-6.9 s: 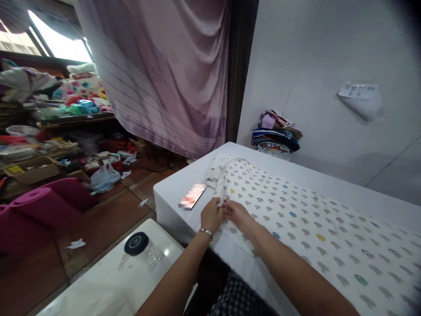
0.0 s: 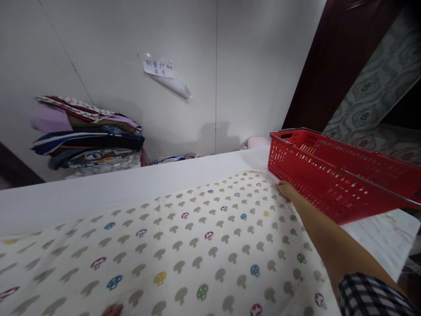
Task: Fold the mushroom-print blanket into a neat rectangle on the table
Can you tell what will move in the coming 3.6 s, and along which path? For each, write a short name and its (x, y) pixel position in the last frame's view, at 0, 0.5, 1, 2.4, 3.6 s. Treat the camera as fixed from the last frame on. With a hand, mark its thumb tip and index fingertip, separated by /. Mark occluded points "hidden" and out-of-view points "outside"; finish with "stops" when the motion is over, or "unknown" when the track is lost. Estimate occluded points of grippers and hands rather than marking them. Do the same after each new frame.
white mushroom-print blanket: (168, 255) (165, 253) (167, 251) (137, 289) (157, 310)

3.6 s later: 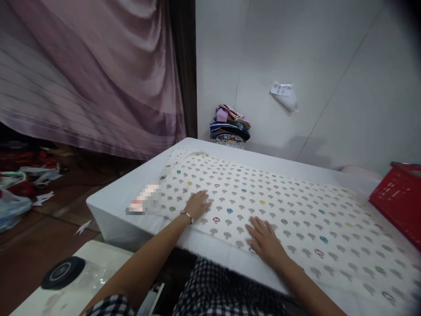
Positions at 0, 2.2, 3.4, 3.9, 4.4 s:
white mushroom-print blanket: (266, 202) (265, 198) (283, 205) (301, 217) (300, 219)
left hand: (209, 203)/(209, 197) (168, 179)/(165, 181) (213, 175)/(211, 171) (257, 208)/(256, 206) (254, 205)/(252, 205)

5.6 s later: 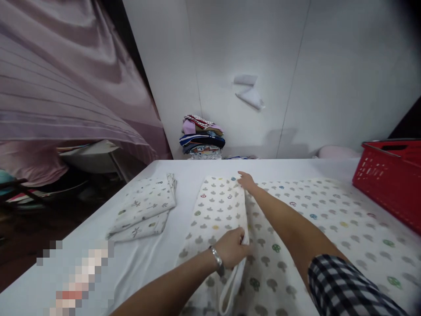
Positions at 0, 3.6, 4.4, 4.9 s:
white mushroom-print blanket: (293, 233) (244, 211) (236, 225) (236, 226)
left hand: (248, 248)/(246, 246) (197, 190)/(192, 191) unknown
right hand: (236, 181)/(237, 173) (347, 248)/(360, 239) (325, 290)/(323, 267) (362, 292)/(370, 276)

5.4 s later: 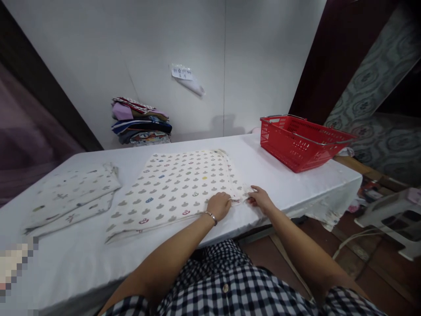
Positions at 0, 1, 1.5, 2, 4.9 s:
white mushroom-print blanket: (179, 183) (184, 180) (181, 181) (183, 181) (187, 186)
left hand: (230, 202)/(230, 201) (247, 192)/(246, 193) (244, 199)/(247, 197) unknown
right hand: (248, 194)/(250, 186) (247, 195)/(248, 186) (247, 191)/(247, 187) (248, 198)/(248, 191) (221, 149)/(223, 152)

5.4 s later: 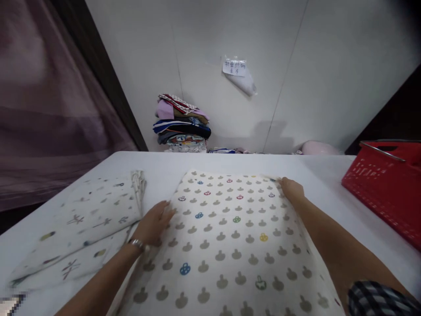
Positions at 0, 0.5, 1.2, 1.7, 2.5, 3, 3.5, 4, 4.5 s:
white mushroom-print blanket: (229, 235) (229, 233) (224, 229) (229, 235) (229, 235) (229, 235) (229, 235) (228, 241) (231, 244)
left hand: (173, 204)/(170, 199) (191, 170)/(185, 177) (186, 180)/(180, 173) (179, 231)/(181, 219) (175, 252)/(177, 237) unknown
right hand: (280, 181)/(283, 184) (279, 181)/(282, 185) (274, 181)/(277, 177) (284, 203)/(290, 187) (294, 208)/(300, 198) (309, 242)/(317, 224) (330, 272)/(330, 249) (334, 284)/(332, 260) (340, 294)/(341, 271)

